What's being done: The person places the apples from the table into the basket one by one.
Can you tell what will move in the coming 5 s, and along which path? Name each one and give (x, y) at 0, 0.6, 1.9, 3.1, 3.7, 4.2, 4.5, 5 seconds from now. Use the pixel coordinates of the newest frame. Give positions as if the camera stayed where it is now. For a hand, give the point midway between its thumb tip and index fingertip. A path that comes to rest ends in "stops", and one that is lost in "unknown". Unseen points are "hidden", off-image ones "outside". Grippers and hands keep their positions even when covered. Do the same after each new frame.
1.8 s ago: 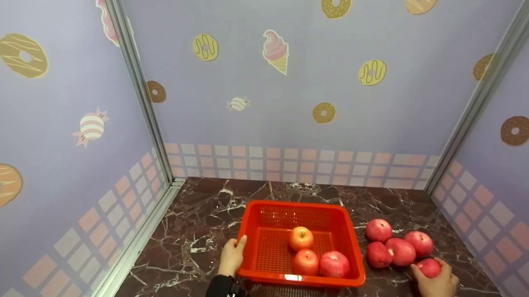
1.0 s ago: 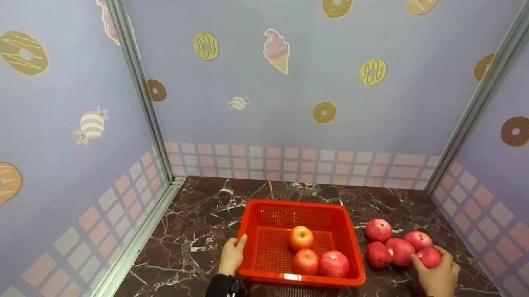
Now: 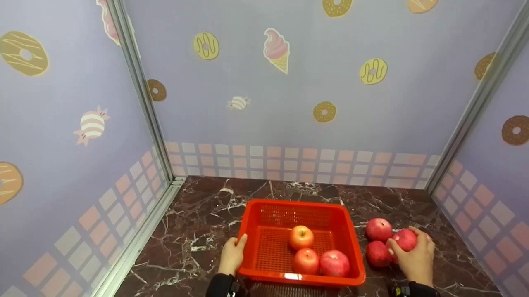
red apple: (405, 241) (387, 233) (361, 226) (334, 217) (324, 227) (321, 232) (320, 232) (315, 237)
right hand: (398, 231) (380, 224) (351, 218) (324, 211) (314, 223) (311, 228) (311, 229) (309, 232)

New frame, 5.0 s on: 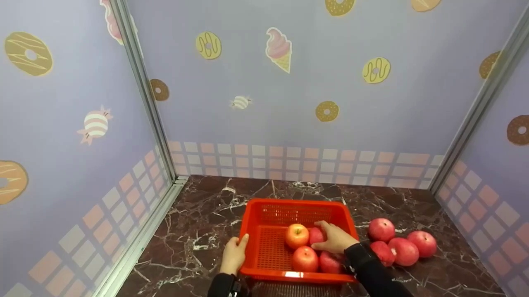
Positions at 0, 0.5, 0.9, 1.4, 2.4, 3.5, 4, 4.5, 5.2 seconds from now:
right hand: (311, 232) (309, 230) (310, 230) (310, 227) (313, 223) (321, 214) (329, 210) (341, 208) (359, 220)

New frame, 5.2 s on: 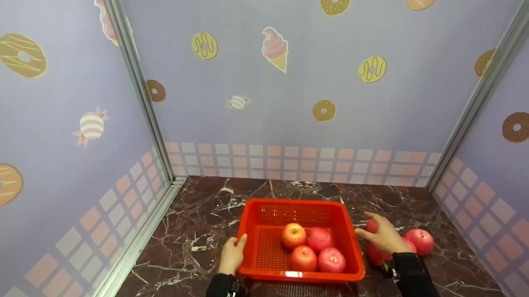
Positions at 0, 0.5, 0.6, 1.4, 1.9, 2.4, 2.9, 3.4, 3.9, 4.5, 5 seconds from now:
dark red apple: (376, 255) (376, 255) (376, 255) (374, 252) (372, 253) (372, 253) (371, 252) (372, 252) (373, 252) (378, 247) (378, 242)
right hand: (357, 218) (359, 229) (359, 231) (358, 245) (357, 249) (358, 250) (358, 250) (358, 250) (360, 249) (365, 241) (366, 234)

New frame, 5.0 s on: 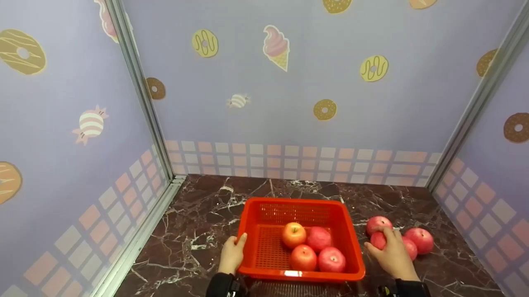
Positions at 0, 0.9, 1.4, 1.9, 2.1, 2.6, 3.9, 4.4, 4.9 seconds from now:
dark red apple: (379, 242) (337, 244) (324, 246) (308, 248) (301, 250) (288, 253) (281, 255) stops
right hand: (366, 234) (324, 237) (310, 240) (295, 243) (288, 245) (276, 250) (267, 252) (266, 248) (267, 245)

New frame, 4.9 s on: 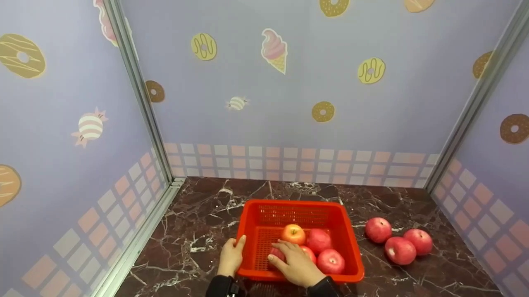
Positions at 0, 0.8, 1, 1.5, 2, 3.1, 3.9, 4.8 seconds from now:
right hand: (266, 247) (273, 244) (278, 243) (293, 240) (310, 234) (365, 220) (383, 223) (381, 232)

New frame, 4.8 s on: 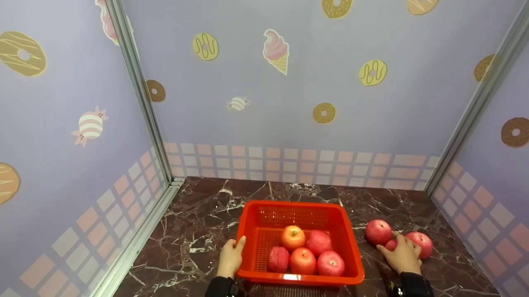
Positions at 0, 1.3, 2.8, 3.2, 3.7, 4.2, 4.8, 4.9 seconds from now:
red apple: (395, 249) (390, 252) (381, 238) (375, 231) (362, 223) (352, 217) (338, 207) (335, 207)
right hand: (381, 235) (377, 242) (371, 227) (365, 220) (351, 212) (341, 209) (326, 201) (322, 201)

